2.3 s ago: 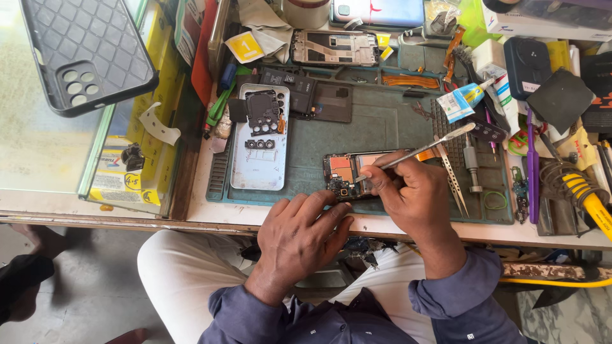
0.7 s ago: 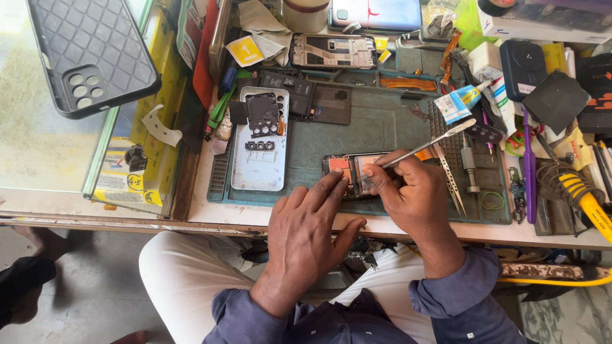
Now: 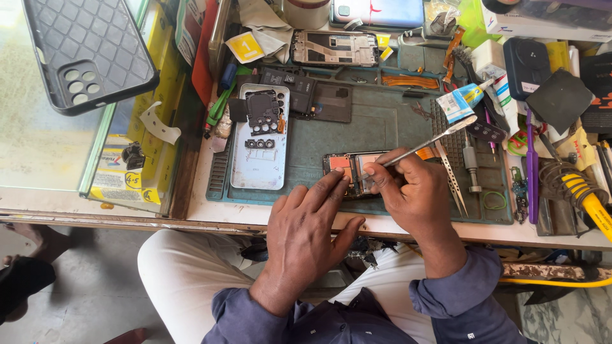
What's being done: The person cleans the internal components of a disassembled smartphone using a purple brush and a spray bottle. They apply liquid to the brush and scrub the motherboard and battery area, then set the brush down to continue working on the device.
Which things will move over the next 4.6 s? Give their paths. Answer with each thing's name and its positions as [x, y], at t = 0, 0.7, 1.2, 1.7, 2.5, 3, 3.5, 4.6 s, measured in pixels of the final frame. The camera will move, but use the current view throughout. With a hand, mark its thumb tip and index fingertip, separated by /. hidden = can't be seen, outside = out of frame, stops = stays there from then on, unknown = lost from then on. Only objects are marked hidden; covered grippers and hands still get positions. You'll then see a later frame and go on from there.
metal pry tool: [418, 148] [421, 149] [421, 150] [422, 149] [421, 147] [421, 146] [423, 148] [437, 157]

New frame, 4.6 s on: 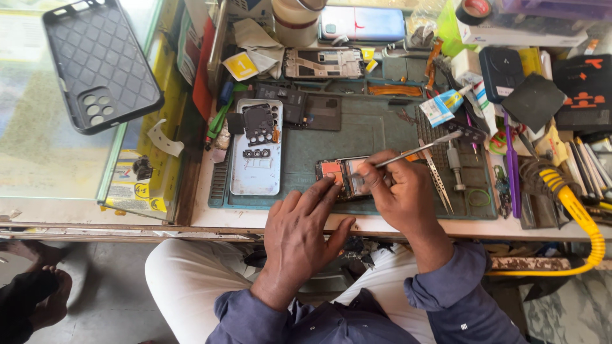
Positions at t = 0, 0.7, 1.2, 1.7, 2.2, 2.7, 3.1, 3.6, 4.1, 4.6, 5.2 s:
metal pry tool: [409, 153] [430, 134] [437, 148] stops
purple toothbrush: [512, 162] [512, 162] [512, 162] [523, 180] [452, 183] [395, 171] [390, 170] [397, 163] [380, 144] [372, 148] [381, 142]
right hand: [363, 166]/[365, 168] [435, 155]/[445, 161] [480, 157]/[499, 149] [498, 156]/[523, 142] [435, 167]/[427, 152] [380, 184]/[360, 176] [380, 185]/[359, 183] [388, 180]/[366, 176] [380, 172]/[361, 179] [376, 175]/[359, 181] [376, 173]/[358, 174]

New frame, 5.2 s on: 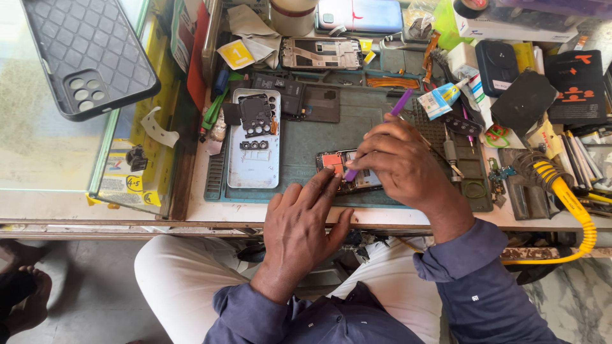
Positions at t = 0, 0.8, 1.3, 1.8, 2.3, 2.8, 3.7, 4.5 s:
purple toothbrush: [380, 134] [362, 199] [331, 186] [338, 192] [328, 197] [325, 194] stops
clear spray bottle: hidden outside outside [560, 236] [447, 250] [392, 279] [382, 278] [387, 275]
left hand: [347, 211]/[335, 174] [366, 207]/[360, 184] [325, 179]/[345, 184] [344, 178]/[362, 169] [334, 185]/[353, 171] [330, 184]/[349, 177] [328, 185]/[347, 179] [325, 187]/[344, 181]
right hand: [371, 166]/[353, 167] [357, 203]/[367, 181] unknown

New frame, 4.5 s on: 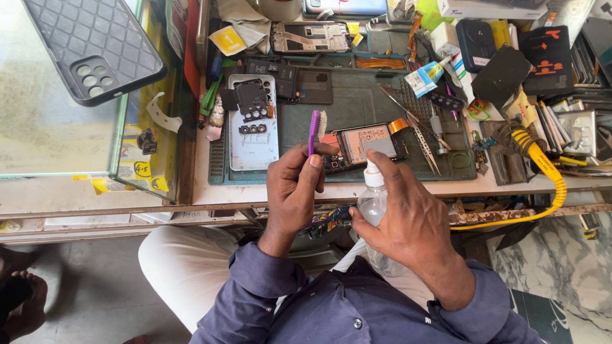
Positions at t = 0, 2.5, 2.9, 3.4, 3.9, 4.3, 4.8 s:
purple toothbrush: [312, 161] [316, 166] [316, 157] [359, 105] [351, 126] [351, 121] [348, 132]
left hand: [315, 155]/[332, 150] [306, 155]/[324, 152] [316, 156]/[318, 145] [331, 181]/[322, 172] [326, 170]/[319, 164] stops

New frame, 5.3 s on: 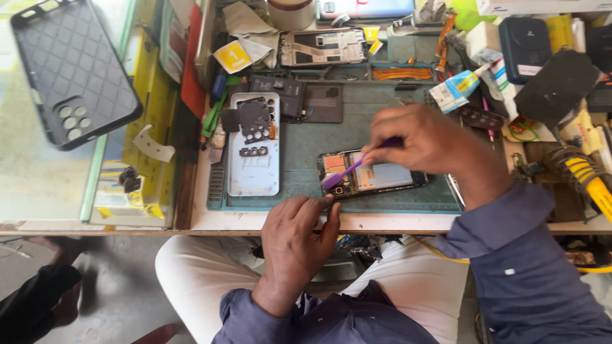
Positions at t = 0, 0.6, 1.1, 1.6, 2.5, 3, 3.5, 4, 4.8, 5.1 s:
purple toothbrush: [366, 159] [366, 165] [375, 157] [363, 167] [372, 160] [369, 166] [373, 162] [380, 152] [377, 151] [359, 142]
left hand: [336, 207]/[328, 201] [335, 206]/[327, 204] [331, 204]/[321, 205] [330, 205]/[315, 206] [329, 205]/[321, 205] [328, 205]/[320, 207] [328, 205]/[318, 207] [327, 206]/[318, 207] [329, 205]/[321, 205] [328, 204]/[321, 203]
right hand: [372, 160]/[377, 147] [374, 164]/[378, 151] [374, 164]/[377, 152] [372, 168]/[375, 157] [378, 166]/[380, 151] [377, 165]/[378, 153] [380, 161]/[381, 148] [385, 153]/[386, 144] [372, 150]/[391, 133] [344, 135]/[375, 118]

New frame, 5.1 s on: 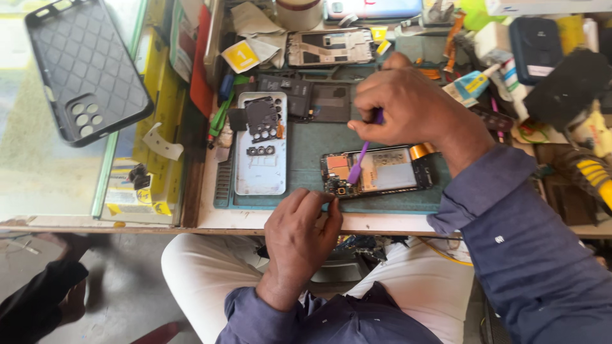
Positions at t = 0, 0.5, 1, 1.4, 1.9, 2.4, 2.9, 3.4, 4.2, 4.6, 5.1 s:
purple toothbrush: [367, 141] [372, 137] [375, 148] [376, 133] [374, 125] [368, 134] [371, 125] [362, 127] stops
left hand: [335, 202]/[328, 201] [336, 201]/[331, 198] [339, 199]/[331, 201] [337, 206]/[327, 205] [343, 203]/[335, 186] stops
right hand: [353, 134]/[384, 117] [366, 158]/[380, 134] [367, 162]/[384, 136] [366, 159]/[385, 132] [363, 147]/[388, 123] [361, 148]/[382, 125] [355, 145]/[381, 123] [350, 142]/[377, 122] stops

